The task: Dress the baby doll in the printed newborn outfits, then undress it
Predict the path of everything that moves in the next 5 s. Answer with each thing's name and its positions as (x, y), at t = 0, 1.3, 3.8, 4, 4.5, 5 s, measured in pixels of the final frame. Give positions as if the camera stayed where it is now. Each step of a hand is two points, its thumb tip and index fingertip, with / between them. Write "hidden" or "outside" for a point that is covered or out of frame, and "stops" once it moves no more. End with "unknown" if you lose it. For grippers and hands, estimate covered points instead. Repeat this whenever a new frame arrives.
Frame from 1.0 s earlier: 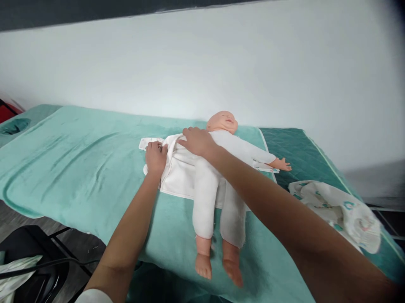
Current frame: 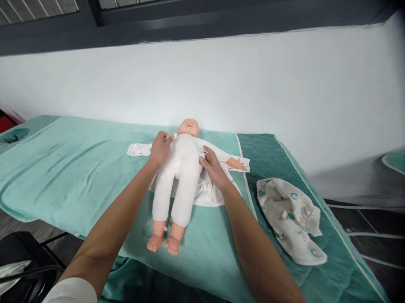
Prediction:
white printed baby jacket: (205, 187) (169, 159) (215, 169) (207, 162) (190, 160) (187, 155)
left hand: (171, 137)/(169, 141) (164, 166)/(168, 165) (212, 150)/(211, 148) (210, 146)/(209, 141) (212, 147)/(210, 134) (185, 136)/(186, 131)
right hand: (201, 157)/(203, 147) (201, 158)/(204, 149) (227, 147)/(220, 147) (215, 154)/(212, 144) (194, 165)/(191, 150) (184, 179)/(185, 168)

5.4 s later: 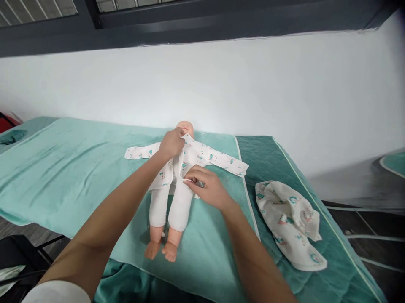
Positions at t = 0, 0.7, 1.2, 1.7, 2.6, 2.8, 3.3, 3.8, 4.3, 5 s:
white printed baby jacket: (186, 158) (182, 159) (183, 163) (189, 163) (192, 163) (192, 165) (192, 166) (193, 166) stops
left hand: (180, 140)/(184, 136) (170, 180)/(174, 175) (150, 194)/(153, 184) (159, 188)/(164, 181) (150, 190)/(154, 186) (150, 193)/(155, 194) (148, 185)/(151, 183) (139, 164)/(139, 161) (136, 161)/(135, 158) (136, 165)/(133, 160)
right hand: (185, 180)/(184, 184) (189, 176)/(194, 186) (197, 193)/(200, 188) (199, 194)/(200, 188) (207, 194)/(200, 186) (206, 196)/(199, 196) (208, 199)/(202, 198) unknown

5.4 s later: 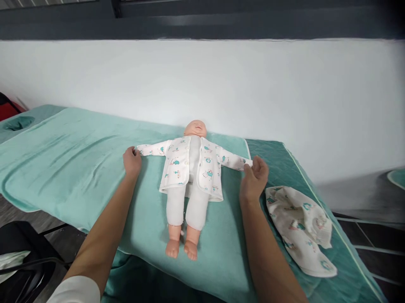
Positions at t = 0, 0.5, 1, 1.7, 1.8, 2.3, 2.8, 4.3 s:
white printed baby jacket: (206, 165) (207, 164) (205, 164) (209, 159) (213, 165) (229, 177) stops
white printed baby pants: (300, 226) (300, 226) (300, 226) (300, 226) (300, 226) (300, 226) (295, 221) (259, 236)
left hand: (137, 151)/(136, 148) (133, 155)/(132, 149) (148, 157)/(150, 153) (168, 174)/(169, 173) (157, 168)/(157, 169) (144, 174)/(138, 170) (163, 185)/(169, 181) (193, 227)/(197, 219)
right hand: (245, 165)/(257, 158) (236, 165)/(244, 156) (207, 173)/(206, 160) (214, 178)/(212, 181) (223, 175)/(221, 179) (258, 197)/(263, 194) (305, 217)/(318, 224) (231, 221)/(226, 211)

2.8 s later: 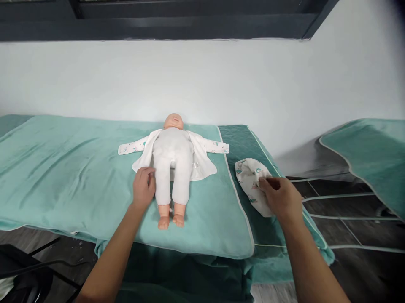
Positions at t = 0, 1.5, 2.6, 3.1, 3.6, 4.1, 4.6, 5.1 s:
white printed baby pants: (255, 183) (228, 197) (238, 195) (214, 195) (167, 182) (169, 170) (182, 177) (180, 187)
left hand: (150, 175)/(154, 171) (180, 204)/(182, 197) (154, 173)/(156, 170) (161, 169)/(164, 165) (152, 135)/(148, 143) (173, 137)/(163, 136) (185, 164)/(184, 161) (190, 176)/(177, 178)
right hand: (260, 178)/(269, 181) (205, 189)/(203, 185) (195, 175)/(198, 173) (198, 184)/(202, 184) (177, 146)/(192, 151) (173, 123)/(186, 132) (190, 131)/(191, 139) (184, 140)/(183, 149)

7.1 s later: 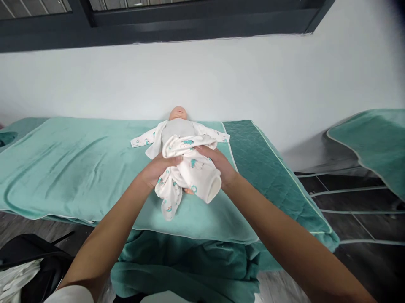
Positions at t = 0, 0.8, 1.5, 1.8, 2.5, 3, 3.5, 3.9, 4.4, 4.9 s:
white printed baby pants: (189, 170) (183, 182) (186, 194) (189, 185) (185, 171) (177, 168) (174, 170) (178, 167) (178, 166) (181, 166)
left hand: (183, 160)/(189, 151) (190, 170)/(190, 170) (195, 182)/(196, 181) (194, 188)/(199, 177) (186, 155)/(181, 152) (179, 149)/(174, 148) (173, 151)/(171, 149) (175, 152)/(175, 153) (172, 153)/(172, 150) (176, 156)/(176, 154)
right hand: (192, 147)/(183, 144) (194, 174)/(187, 168) (196, 181)/(193, 176) (201, 174)/(198, 169) (199, 158)/(201, 155) (175, 153)/(171, 150) (173, 159)/(172, 156) (176, 151)/(174, 149) (175, 160)/(172, 156) (177, 157)/(173, 154)

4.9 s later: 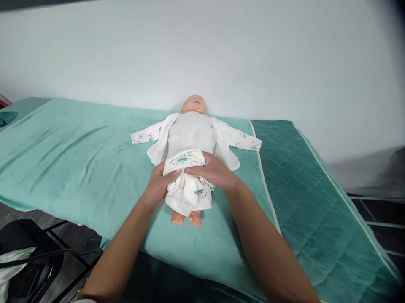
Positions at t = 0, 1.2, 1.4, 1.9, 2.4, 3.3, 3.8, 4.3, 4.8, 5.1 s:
white printed baby pants: (189, 183) (182, 217) (183, 218) (179, 209) (178, 193) (184, 188) (187, 187) (187, 191) (187, 190) (188, 179)
left hand: (182, 169)/(183, 163) (164, 223)/(166, 224) (165, 221)/(170, 223) (159, 196)/(157, 195) (161, 170)/(162, 169) (164, 163)/(166, 160) (162, 169)/(163, 166) (172, 173)/(170, 172) (171, 172)/(165, 173) (166, 152)/(160, 156)
right hand: (183, 170)/(180, 162) (180, 201)/(187, 195) (178, 200)/(187, 195) (178, 207)/(182, 194) (184, 188)/(185, 187) (186, 175)/(186, 176) (194, 163)/(194, 171) (188, 187)/(189, 183) (188, 174)/(189, 176) (203, 159)/(200, 161)

